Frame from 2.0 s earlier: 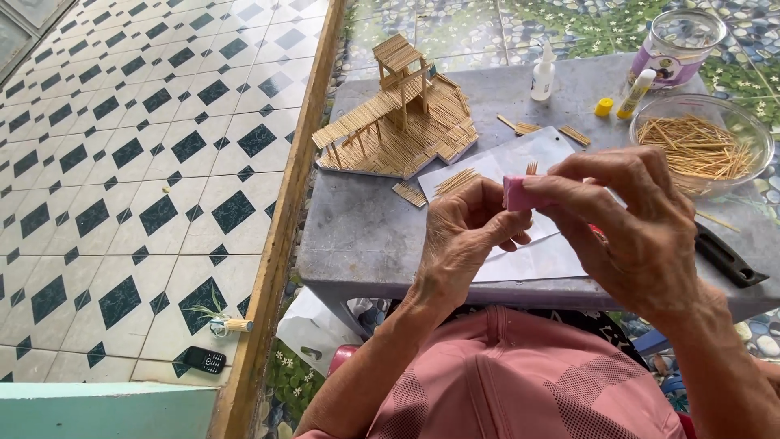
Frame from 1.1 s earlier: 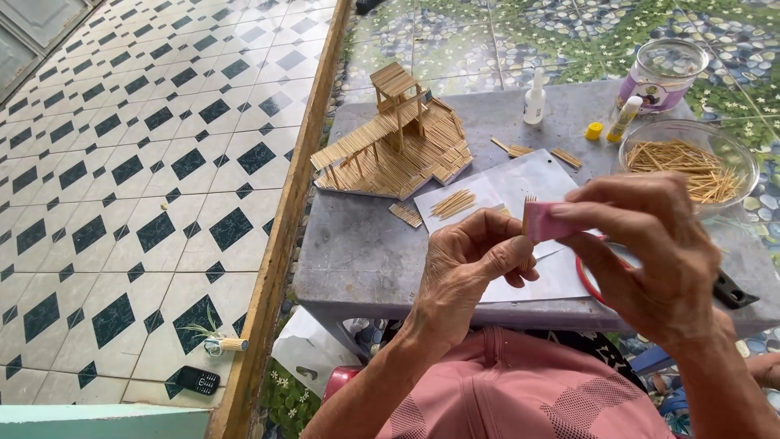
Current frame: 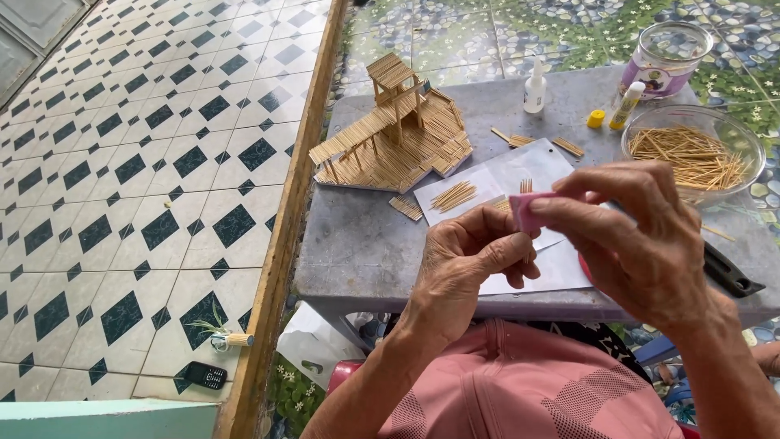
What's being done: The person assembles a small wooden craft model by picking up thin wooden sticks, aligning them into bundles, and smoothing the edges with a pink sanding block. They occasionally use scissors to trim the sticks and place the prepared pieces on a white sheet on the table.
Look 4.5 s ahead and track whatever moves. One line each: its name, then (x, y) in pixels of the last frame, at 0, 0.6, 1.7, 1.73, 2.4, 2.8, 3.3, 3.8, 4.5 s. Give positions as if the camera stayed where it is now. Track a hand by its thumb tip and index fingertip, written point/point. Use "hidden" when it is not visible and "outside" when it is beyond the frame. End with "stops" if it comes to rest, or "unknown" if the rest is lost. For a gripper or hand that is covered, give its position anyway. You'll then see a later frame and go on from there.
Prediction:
pink sanding block: (530, 211) (523, 210) (543, 270) (543, 270) (543, 270) (543, 270) (539, 269) (573, 220) (585, 181)
bundle of thin wooden sticks: (525, 205) (521, 213) (536, 237) (538, 240) (545, 216) (525, 213) (516, 208) (516, 208) (522, 216)
left hand: (529, 239)/(527, 243) (531, 242)/(521, 250) (540, 258)/(530, 265) (541, 258)/(532, 266) (508, 219)/(530, 234) (532, 238)/(528, 219) (524, 236)/(522, 231) (521, 233)/(527, 221) (528, 246)/(526, 237)
right hand: (552, 214)/(536, 203) (543, 220)/(534, 205) (553, 221)/(548, 191) (553, 221)/(548, 194) (550, 212)/(553, 214) (526, 239)/(527, 235) (551, 280)/(544, 256) (587, 244)/(595, 196) (579, 181)/(587, 164)

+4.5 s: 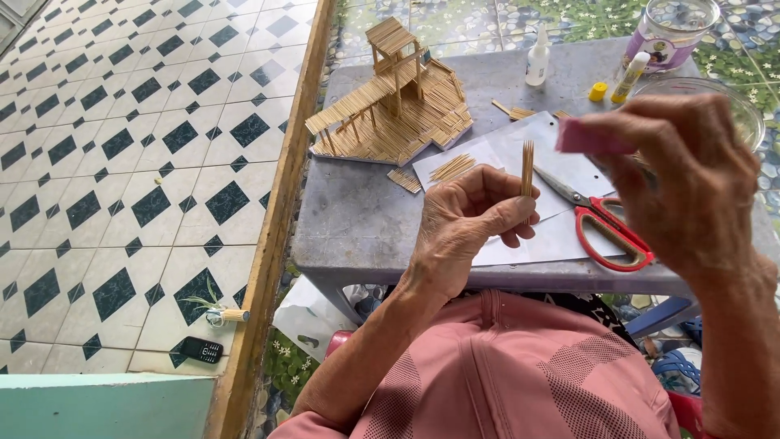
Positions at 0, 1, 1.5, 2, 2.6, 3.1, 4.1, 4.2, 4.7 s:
pink sanding block: (592, 137) (593, 159) (539, 217) (546, 221) (560, 227) (537, 232) (528, 166) (581, 129) (547, 158)
bundle of thin wooden sticks: (526, 174) (532, 173) (520, 166) (576, 214) (578, 182) (504, 149) (527, 158) (520, 165) (529, 184)
left hand: (532, 204)/(530, 196) (536, 202)/(536, 198) (522, 195)/(521, 186) (569, 245)/(558, 253) (568, 215)/(563, 206) (506, 176)/(509, 166) (528, 193)/(524, 195) (522, 191)/(526, 189) (532, 199)/(532, 197)
right hand: (584, 142)/(594, 123) (597, 179)/(612, 140) (537, 227)/(530, 212) (609, 206)/(541, 177) (561, 194)/(564, 194) (541, 241)/(537, 219) (541, 177)/(547, 154) (576, 139)/(587, 120) (550, 166)/(561, 147)

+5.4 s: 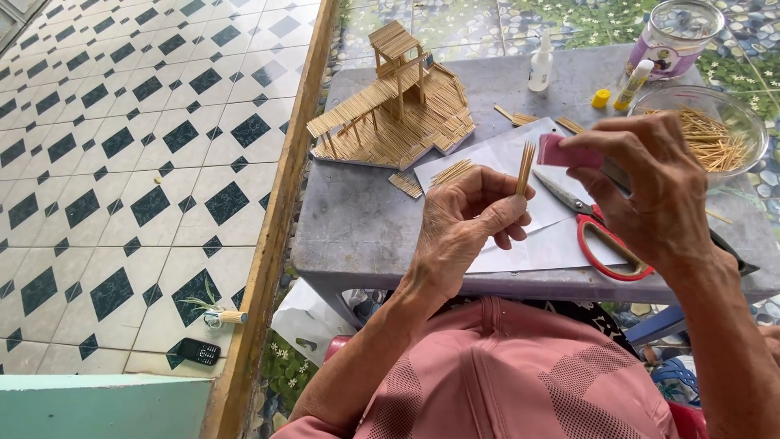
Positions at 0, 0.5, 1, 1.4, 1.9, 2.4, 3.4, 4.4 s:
pink sanding block: (568, 151) (542, 230) (542, 225) (542, 225) (542, 225) (544, 216) (574, 182) (607, 153)
bundle of thin wooden sticks: (524, 173) (536, 178) (599, 233) (583, 206) (545, 185) (516, 168) (536, 182) (534, 183)
left hand: (526, 201)/(530, 198) (537, 202)/(538, 204) (584, 267)/(594, 280) (573, 233)/(581, 240) (542, 209)/(546, 204) (518, 196)/(524, 186) (539, 210)/(529, 209) (540, 209)/(535, 208)
right hand: (571, 174)/(572, 144) (546, 238)/(530, 208) (615, 228)/(587, 236) (584, 212)/(574, 215) (544, 202)/(537, 191) (542, 230)/(543, 215) (554, 195)/(565, 170) (575, 173)/(586, 149)

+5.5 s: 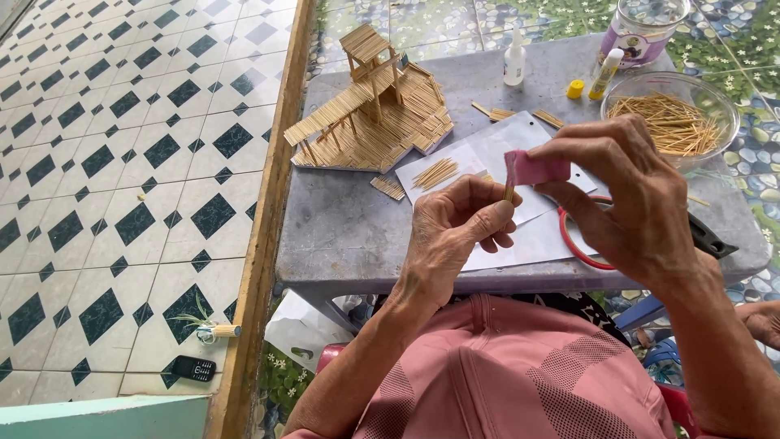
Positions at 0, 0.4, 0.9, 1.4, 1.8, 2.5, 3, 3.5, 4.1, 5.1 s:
pink sanding block: (536, 168) (554, 162) (542, 155) (507, 229) (510, 236) (514, 232) (515, 228) (514, 239) stops
bundle of thin wooden sticks: (509, 189) (524, 194) (481, 168) (408, 177) hidden hidden hidden hidden hidden hidden
left hand: (510, 207)/(513, 205) (518, 216)/(520, 214) (486, 194)/(489, 186) (405, 182)/(400, 187) (424, 166)/(423, 171) (423, 168)/(421, 172) (389, 173)/(392, 165) (387, 174)/(395, 167) stops
right hand: (538, 185)/(543, 153) (570, 181)/(570, 143) (544, 171)/(542, 144) (512, 232)/(501, 224) (515, 239)/(510, 230) (526, 234)/(507, 231) (525, 231)/(514, 224) (606, 177)/(610, 168) (643, 132)/(652, 134) (662, 114)/(664, 106)

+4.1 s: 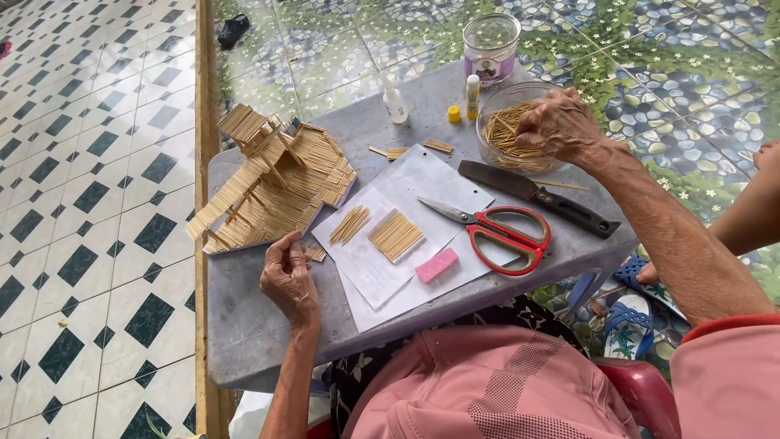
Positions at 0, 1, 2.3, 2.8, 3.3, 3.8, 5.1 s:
bundle of thin wooden sticks: hidden (519, 114) (349, 254) (341, 267) (336, 262) (337, 254) (344, 247)
left hand: (293, 243)/(299, 234) (295, 244)/(301, 234) (366, 266)/(355, 263) (311, 260)/(319, 258) (323, 262)/(329, 261) (348, 262)/(349, 257) (364, 262)/(360, 253)
right hand: (514, 138)/(522, 138) (521, 122)/(521, 114) (375, 257)/(362, 250) (370, 286)/(364, 265) (374, 277)/(367, 267) (372, 277)/(369, 275) (531, 112)/(535, 104)

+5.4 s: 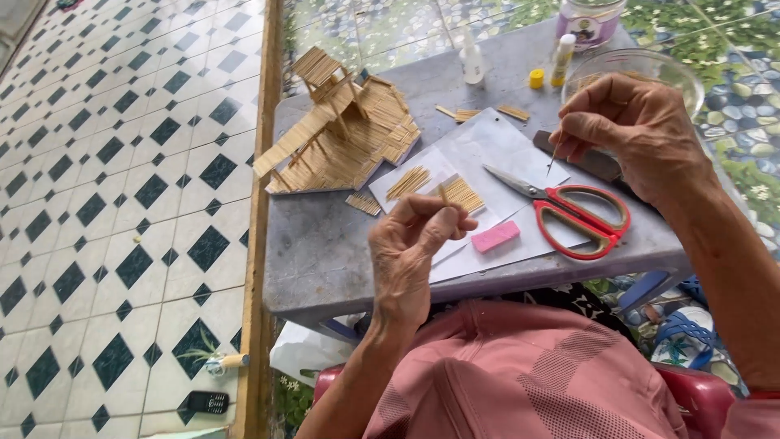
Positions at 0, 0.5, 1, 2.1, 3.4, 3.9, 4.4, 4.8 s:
pink sanding block: (495, 237) (495, 237) (495, 237) (480, 152) (483, 242) (473, 243) stops
bundle of thin wooden sticks: (445, 201) (443, 201) (451, 199) (439, 196) (449, 201) (461, 211) (453, 212) (457, 219)
single thin wooden stick: (553, 155) (445, 194) hidden hidden hidden hidden hidden hidden
left hand: (453, 213)/(454, 214) (446, 214)/(447, 213) (453, 216)/(452, 211) (444, 218)/(447, 207) (453, 219)/(456, 209) (463, 231)/(469, 203) stops
right hand: (560, 122)/(563, 118) (451, 196)/(458, 185) (462, 183)/(461, 179) (490, 159)/(491, 132) (502, 244)/(488, 226) (572, 219)/(581, 202) (567, 256)/(579, 181) (557, 263)/(564, 185)

